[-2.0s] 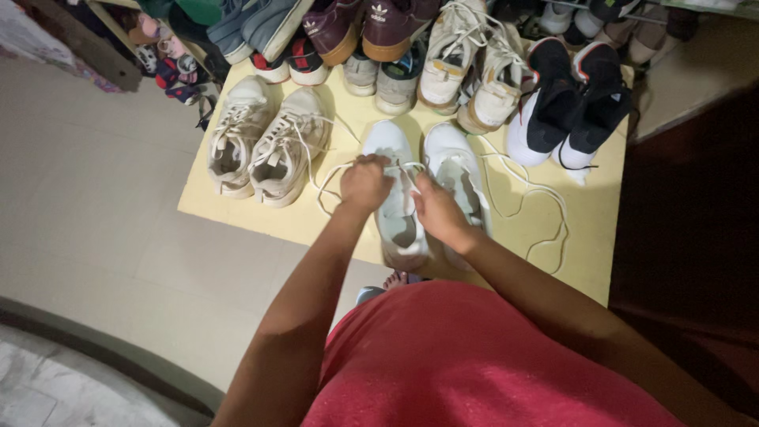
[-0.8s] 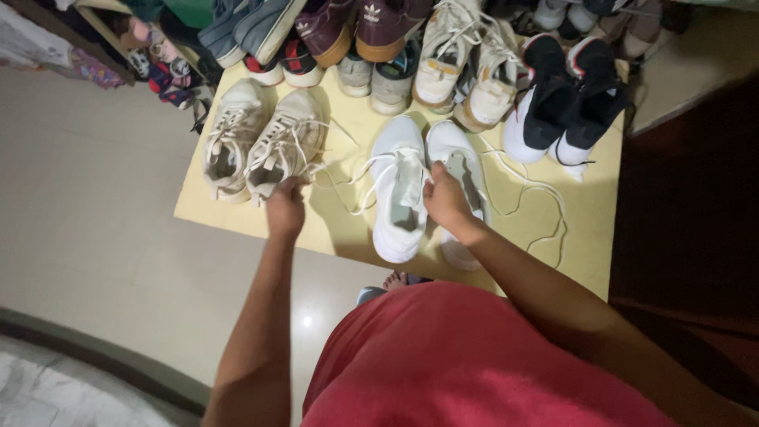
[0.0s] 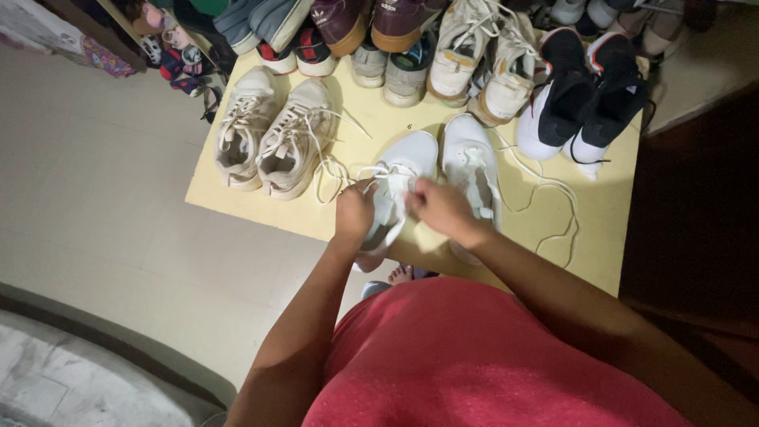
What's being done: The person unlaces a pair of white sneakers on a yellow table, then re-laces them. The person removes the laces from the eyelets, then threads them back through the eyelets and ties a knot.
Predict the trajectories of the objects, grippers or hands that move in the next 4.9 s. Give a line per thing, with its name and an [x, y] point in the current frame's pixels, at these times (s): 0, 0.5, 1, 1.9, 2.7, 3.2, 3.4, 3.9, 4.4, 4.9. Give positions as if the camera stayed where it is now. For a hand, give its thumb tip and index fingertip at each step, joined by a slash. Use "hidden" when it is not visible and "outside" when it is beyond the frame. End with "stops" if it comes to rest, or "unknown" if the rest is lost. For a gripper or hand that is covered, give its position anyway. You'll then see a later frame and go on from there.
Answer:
white sneaker: [393, 196] [399, 202] [393, 208] [381, 187] [381, 175] [393, 178] [392, 175] [399, 182] [386, 192] [389, 205]
white shoelace: [346, 177] [360, 178] [371, 160] [391, 184] [388, 166] [390, 187] [410, 177] [402, 167] [391, 178] [389, 176]
left hand: [373, 186]/[373, 180] [374, 188]/[372, 186] [372, 185]/[370, 178] [352, 173]/[352, 167] [357, 166]/[356, 161] [360, 161]/[356, 163] [360, 161]/[356, 162] [379, 173]/[376, 169] [366, 194]/[371, 185] [397, 212]/[385, 172]
right hand: [407, 199]/[413, 204] [396, 194]/[401, 192] [398, 193]/[399, 203] [412, 193]/[409, 190] [398, 173]/[399, 168] [406, 220]/[409, 219] [439, 200]/[434, 196] [409, 158]/[409, 148] [411, 154]/[409, 156] [405, 175]/[407, 174]

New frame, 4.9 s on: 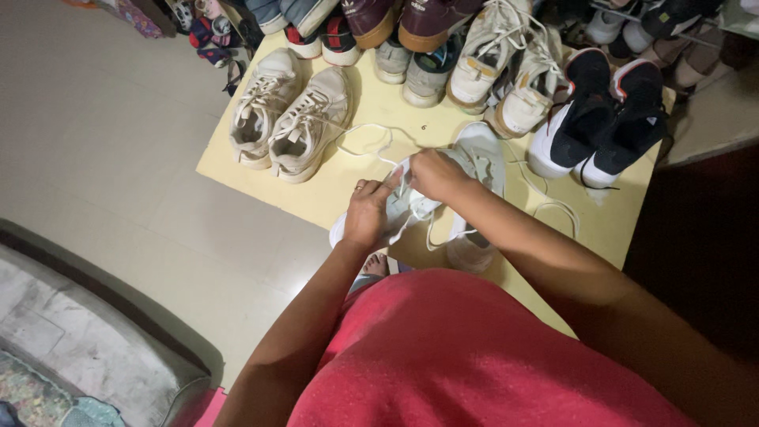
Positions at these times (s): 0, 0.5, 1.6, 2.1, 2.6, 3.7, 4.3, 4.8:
white sneaker: [397, 204] [400, 205] [399, 200] [397, 192] [395, 183] [397, 190] stops
white shoelace: [401, 176] [403, 188] [403, 188] [403, 179] [405, 164] [412, 167] [410, 148] [418, 163]
left hand: [404, 212]/[398, 171] [390, 211]/[386, 195] [378, 192]/[399, 173] [370, 189]/[388, 169] [358, 188]/[379, 164] [371, 192]/[391, 169] [366, 195]/[385, 171] [376, 190]/[394, 168]
right hand: [416, 176]/[419, 176] [415, 177]/[419, 171] [408, 177]/[416, 182] [409, 164]/[412, 169] [433, 149]/[424, 151] [424, 154]/[417, 144] [446, 125]/[437, 106] [433, 139]/[423, 138]

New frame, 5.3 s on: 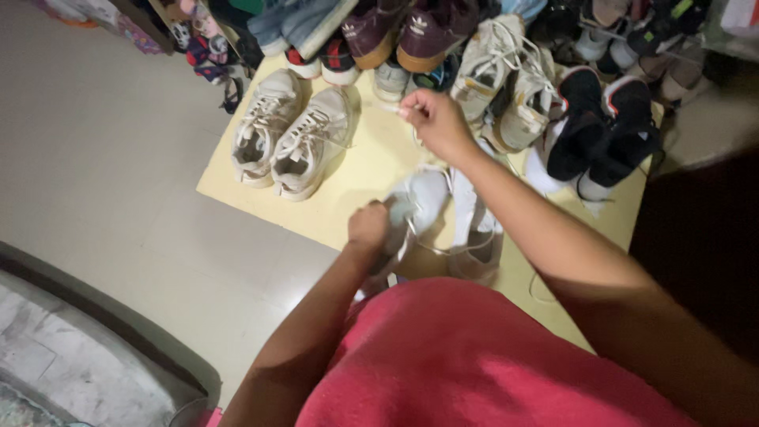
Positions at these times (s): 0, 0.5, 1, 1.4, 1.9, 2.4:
white sneaker: [407, 222] [390, 205] [388, 207] [392, 200] [391, 202] [389, 208]
white shoelace: [422, 160] [398, 170] [400, 163] [368, 191] [395, 154] [399, 167]
left hand: [392, 221]/[394, 201] [370, 198]/[377, 174] [371, 194]/[372, 181] [372, 180]/[376, 173] [407, 194]/[398, 189] [405, 186]/[397, 187]
right hand: [405, 115]/[404, 116] [399, 194]/[407, 188] [411, 176]/[410, 163] [385, 220]/[381, 197] [413, 172]/[407, 169] [407, 173]/[414, 177]

